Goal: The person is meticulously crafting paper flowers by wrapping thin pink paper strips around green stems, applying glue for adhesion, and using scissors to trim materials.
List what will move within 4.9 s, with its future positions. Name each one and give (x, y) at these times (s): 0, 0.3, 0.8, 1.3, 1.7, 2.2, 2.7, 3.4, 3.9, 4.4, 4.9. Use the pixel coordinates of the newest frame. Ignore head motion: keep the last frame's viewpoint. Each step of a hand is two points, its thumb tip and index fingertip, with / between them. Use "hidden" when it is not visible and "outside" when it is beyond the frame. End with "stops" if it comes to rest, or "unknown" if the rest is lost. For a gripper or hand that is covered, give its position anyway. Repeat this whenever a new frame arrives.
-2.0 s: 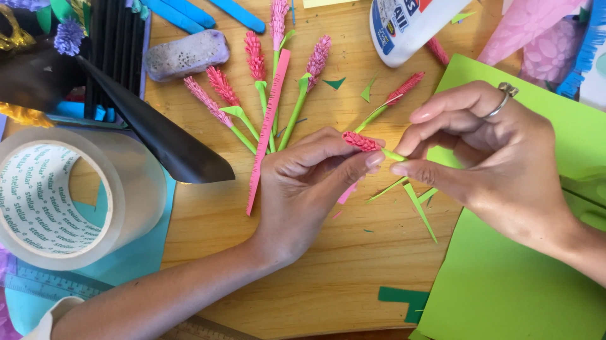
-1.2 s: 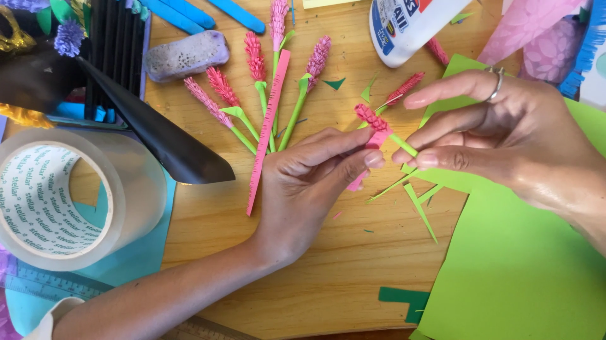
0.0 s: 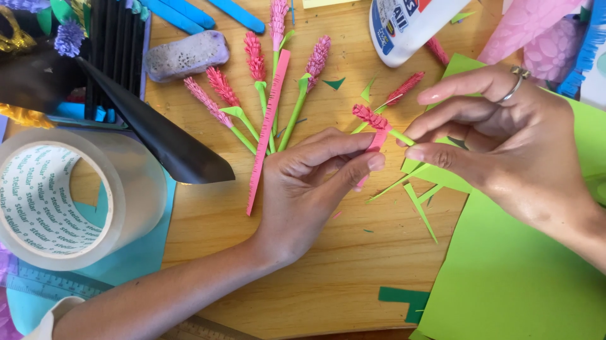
pink paper flower with green stem: (382, 125) (381, 130) (382, 146) (374, 153) (370, 148) (383, 129) (380, 136) (373, 155) (376, 152) (381, 135) (379, 140)
left hand: (378, 166)/(379, 140) (379, 166)/(379, 140) (384, 171)/(383, 157) (382, 168)/(377, 163) (379, 165)/(375, 157) (378, 162)/(382, 145) (380, 165)/(384, 148) (387, 173)/(387, 162) (386, 170)/(385, 164) (382, 167)/(389, 150) (384, 169)/(388, 155)
right hand: (414, 161)/(423, 101) (410, 165)/(422, 106) (399, 170)/(424, 125) (400, 189)/(400, 117) (415, 179)/(400, 114) (420, 168)/(415, 103) (411, 169)/(418, 106) (400, 180)/(413, 118) (410, 171)/(401, 112) (413, 159)/(418, 106) (408, 163)/(425, 108)

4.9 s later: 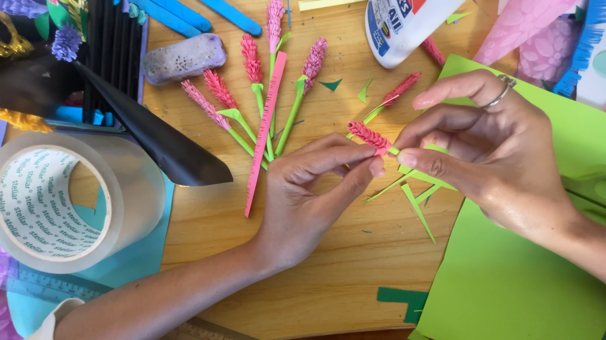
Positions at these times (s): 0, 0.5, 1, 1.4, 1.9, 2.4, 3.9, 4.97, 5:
pink paper flower with green stem: (375, 141) (372, 148) (371, 154) (362, 141) (372, 142) (367, 146) (389, 140) stops
right hand: (404, 164)/(420, 109) (401, 169)/(422, 111) (399, 175)/(420, 114) (399, 177)/(397, 120) (400, 174)/(407, 118) (395, 174)/(407, 118) (386, 176)/(403, 124) stops

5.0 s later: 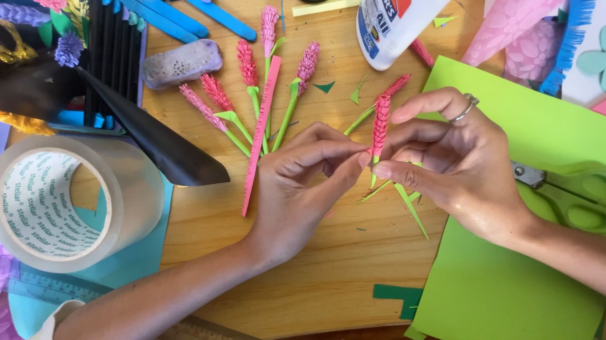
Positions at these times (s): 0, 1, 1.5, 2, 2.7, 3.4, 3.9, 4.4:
pink paper flower with green stem: (380, 137) (366, 130) (351, 121) (357, 126) (344, 117) (368, 134) (369, 134) (379, 163)
left hand: (365, 162)/(372, 150) (364, 161)/(370, 144) (349, 147)/(360, 133) (353, 153)/(361, 139) (342, 141)/(349, 132) (367, 159)/(365, 148) (368, 163)/(364, 149) (376, 173)/(373, 164)
right hand: (379, 176)/(398, 124) (383, 182)/(394, 111) (383, 170)/(389, 119) (370, 181)/(383, 137) (403, 148)/(400, 124) (424, 130)/(427, 139) (424, 119)/(414, 110) (405, 165)/(416, 133)

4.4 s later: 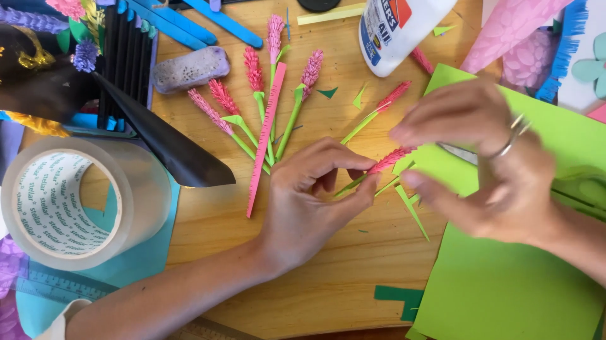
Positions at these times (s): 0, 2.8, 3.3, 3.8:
pink paper flower with green stem: (381, 166) (361, 155) (358, 149) (355, 147)
white Elmer's glue bottle: (397, 28) hidden (496, 127) hidden
left hand: (378, 176)/(375, 168) (360, 163)/(363, 147) (357, 158)/(356, 144) (355, 157)/(354, 144)

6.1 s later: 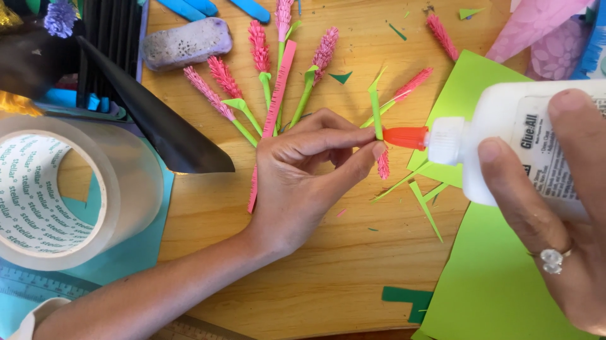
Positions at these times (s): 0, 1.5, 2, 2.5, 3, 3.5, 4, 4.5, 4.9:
pink paper flower with green stem: (381, 140) (379, 150) (384, 155) (385, 162) (409, 185) (410, 189) (420, 225) (394, 216) (390, 193)
white Elmer's glue bottle: (535, 146) outside outside outside stops
left hand: (377, 152)/(378, 134) (383, 159)/(375, 152) (391, 164)/(378, 157) (392, 171)/(380, 164) (410, 195)/(411, 176) (413, 201)/(416, 183) (418, 231)/(430, 218) (408, 226)/(379, 236) (416, 215)/(376, 215)
right hand: (531, 58)/(523, 41) outside outside (432, 1)/outside (410, 213)/(432, 150) (425, 208)/(443, 157) (482, 166)/(472, 129) (470, 173)/(447, 179) (403, 255)/(386, 234)

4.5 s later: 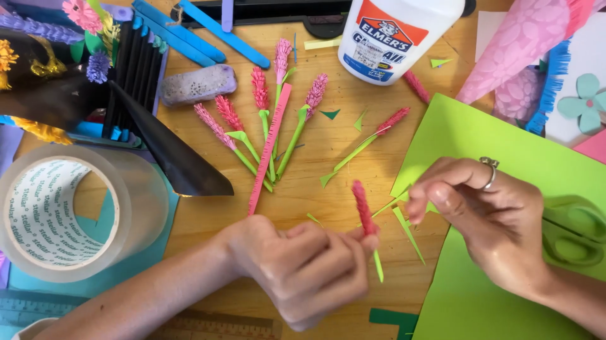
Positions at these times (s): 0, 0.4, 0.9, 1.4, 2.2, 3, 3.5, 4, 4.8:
pink paper flower with green stem: (367, 227) (367, 208) (399, 190) (398, 202) (364, 162) (347, 133) (349, 137) (450, 310) (461, 327)
green-handled scissors: (554, 227) (554, 227) (554, 227) (554, 227) (554, 227) (554, 227) (533, 229) hidden hidden
left hand: (379, 235)/(355, 244) (385, 226)/(353, 226) (385, 211)/(394, 174) (390, 225)/(397, 203) (364, 188)/(374, 172) (342, 160)/(360, 147) (346, 162)/(362, 159) (425, 325)/(434, 322) (421, 331)/(443, 322)
right hand: (434, 190)/(416, 197) (381, 265)/(366, 246) (392, 223)/(384, 210) (387, 226)/(388, 225) (383, 225)/(378, 194) (587, 190)/outside (528, 240)/(538, 208) (466, 275)/(484, 251) (561, 188)/(484, 147)

